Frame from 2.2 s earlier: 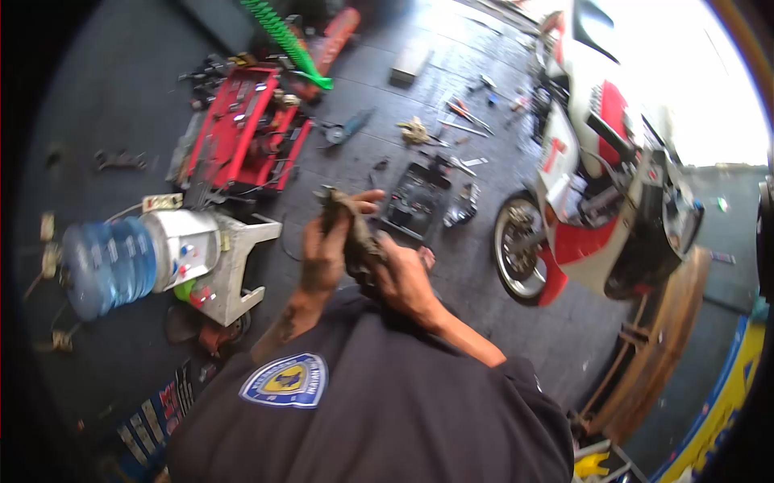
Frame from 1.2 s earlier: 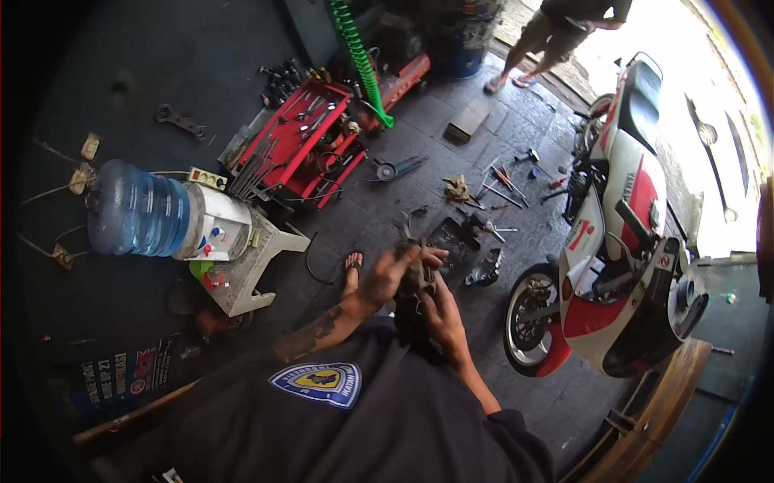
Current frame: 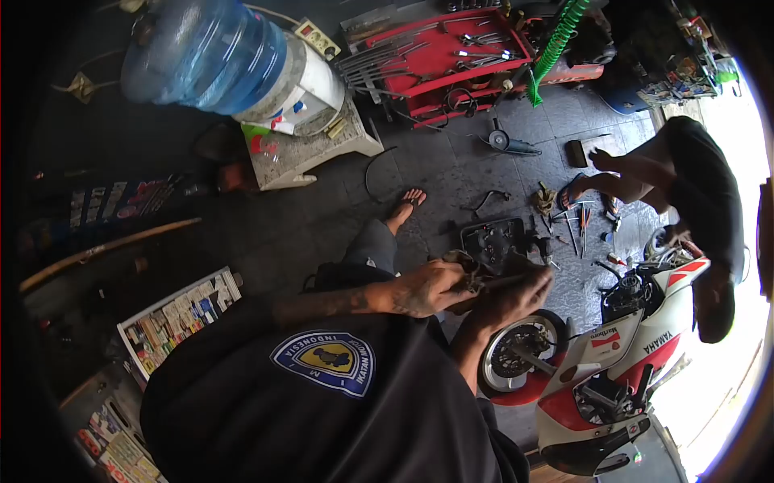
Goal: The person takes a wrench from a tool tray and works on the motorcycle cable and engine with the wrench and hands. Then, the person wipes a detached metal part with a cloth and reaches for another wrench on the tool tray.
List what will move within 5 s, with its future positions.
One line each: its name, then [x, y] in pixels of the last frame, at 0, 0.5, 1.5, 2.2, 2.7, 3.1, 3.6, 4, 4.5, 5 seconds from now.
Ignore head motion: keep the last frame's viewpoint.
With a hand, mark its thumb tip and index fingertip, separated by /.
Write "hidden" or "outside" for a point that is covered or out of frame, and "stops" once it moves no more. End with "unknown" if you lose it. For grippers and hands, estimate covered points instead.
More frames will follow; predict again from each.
dirty brown cloth rag: [457, 275] [448, 214] [415, 171] [369, 102] [402, 144] [459, 122] [447, 123] [450, 155] [463, 157] [430, 166]
large steel open-end wrench: [493, 283] [479, 189] [435, 149] [384, 112] [433, 121] [441, 130] [431, 136] [445, 140] [490, 139] [470, 140]
left hand: [473, 292]/[471, 287] [444, 174]/[468, 187] [423, 114]/[427, 133] [361, 64]/[397, 63] [381, 86]/[408, 88] [431, 106]/[458, 109] [435, 87]/[461, 88] [437, 138]/[457, 150] [461, 158]/[471, 147] [446, 141]/[450, 144]
right hand: [548, 270]/[528, 270] [515, 191]/[500, 194] [474, 159]/[462, 172] [391, 127]/[381, 144] [438, 153]/[419, 160] [442, 159]/[426, 170] [428, 162]/[418, 176] [433, 168]/[422, 183] [495, 154]/[505, 140] [527, 158]/[510, 172]

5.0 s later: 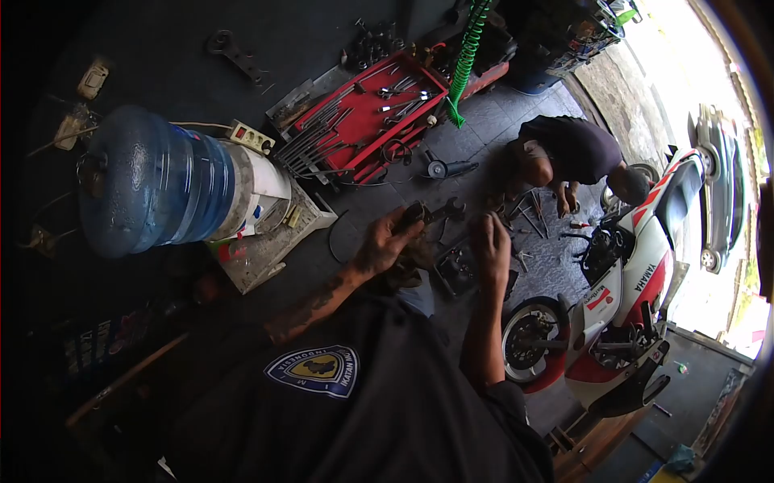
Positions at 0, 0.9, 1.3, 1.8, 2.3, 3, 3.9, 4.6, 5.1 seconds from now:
dirty brown cloth rag: [411, 248] [415, 264] [371, 238] [350, 228] [353, 221] [360, 187] [359, 194] [355, 187] [365, 177]
large steel open-end wrench: [435, 215] [437, 222] [416, 200] [428, 92] [404, 82] [408, 82] [403, 80] [405, 84] [414, 84]
left hand: [417, 224]/[420, 223] [428, 229]/[440, 241] [386, 221]/[387, 227] [325, 197]/[327, 209] [320, 194]/[322, 207] [336, 166]/[342, 182] [337, 173]/[340, 188] [334, 166]/[337, 182] [343, 155]/[348, 172]
right hand: [485, 214]/[475, 228] [466, 205]/[452, 226] [455, 175]/[449, 201] [430, 89]/[427, 96] [400, 71]/[403, 79] [413, 74]/[416, 77] [395, 72]/[399, 80] [405, 75]/[409, 81] [411, 80]/[411, 78]

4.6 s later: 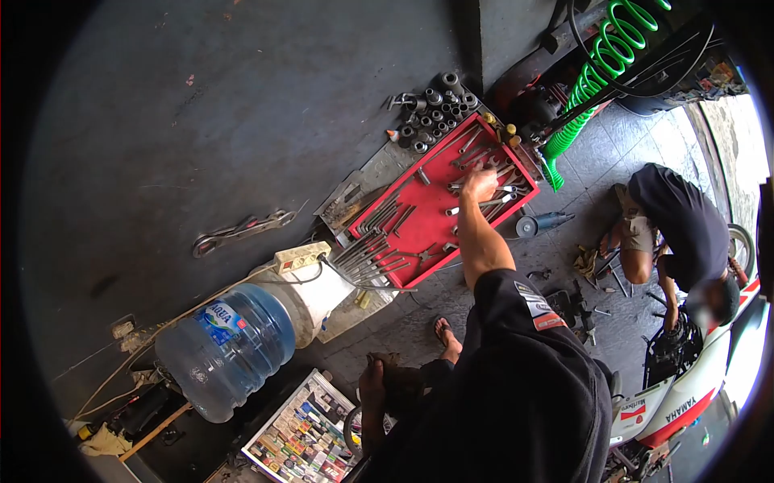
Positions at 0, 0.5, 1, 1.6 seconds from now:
right hand: [481, 162]/[487, 168] [487, 181]/[489, 174] [488, 187]/[487, 180] [493, 183]/[486, 177]

